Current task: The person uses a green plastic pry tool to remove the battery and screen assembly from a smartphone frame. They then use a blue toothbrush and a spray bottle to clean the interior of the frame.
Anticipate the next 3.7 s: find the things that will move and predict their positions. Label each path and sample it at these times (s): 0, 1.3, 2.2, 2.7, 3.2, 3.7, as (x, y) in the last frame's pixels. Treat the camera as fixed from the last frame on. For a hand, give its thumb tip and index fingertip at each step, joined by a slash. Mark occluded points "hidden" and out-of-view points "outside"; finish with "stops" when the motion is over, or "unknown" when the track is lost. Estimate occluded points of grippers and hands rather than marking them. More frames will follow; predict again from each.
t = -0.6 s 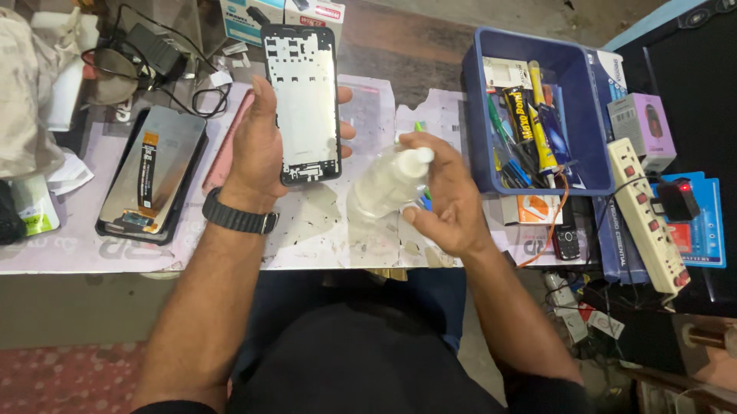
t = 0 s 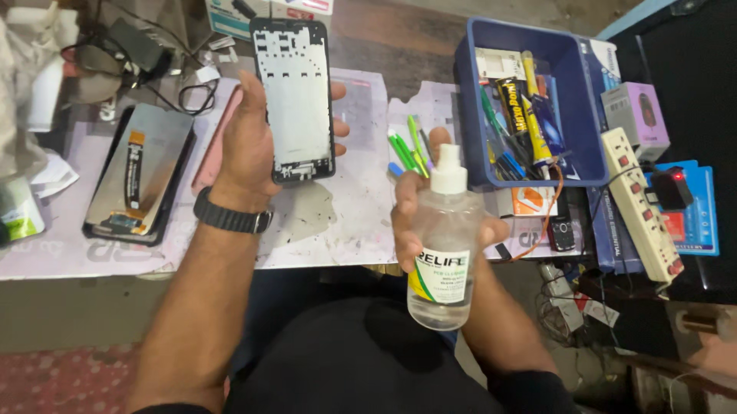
black and silver smartphone frame: (295, 101) (303, 107) (323, 113) (325, 118) stops
clear spray bottle: (444, 247) (397, 205) (389, 208) (397, 179) (391, 191) (403, 147)
left hand: (240, 82)/(319, 72) (250, 85)/(322, 71) (272, 81)/(347, 84) (279, 85)/(347, 91) stops
right hand: (489, 238)/(439, 135) (379, 227)/(402, 163) (371, 212)/(379, 143) (375, 176)/(397, 112) (369, 197)/(381, 126) (379, 147)/(398, 63)

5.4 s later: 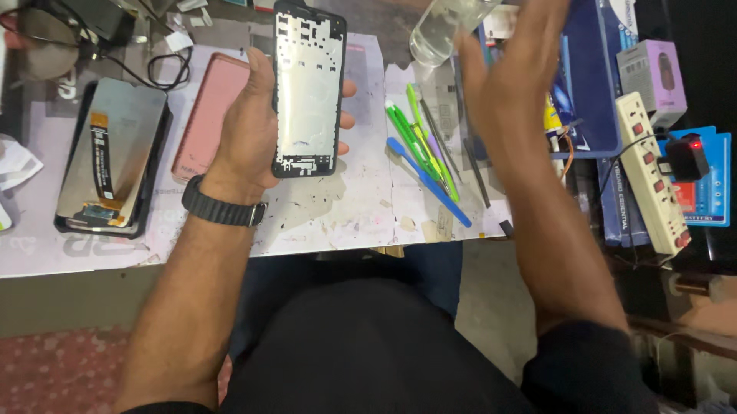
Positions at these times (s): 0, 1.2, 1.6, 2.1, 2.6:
black and silver smartphone frame: (309, 92) (322, 108) (331, 118) (334, 122) (344, 129)
blue toothbrush: (428, 182) (387, 141) (412, 121) (374, 144) (399, 107)
left hand: (245, 54)/(333, 61) (274, 66)/(354, 80) (291, 79)/(363, 99) (297, 76)/(366, 102) (303, 80)/(375, 108)

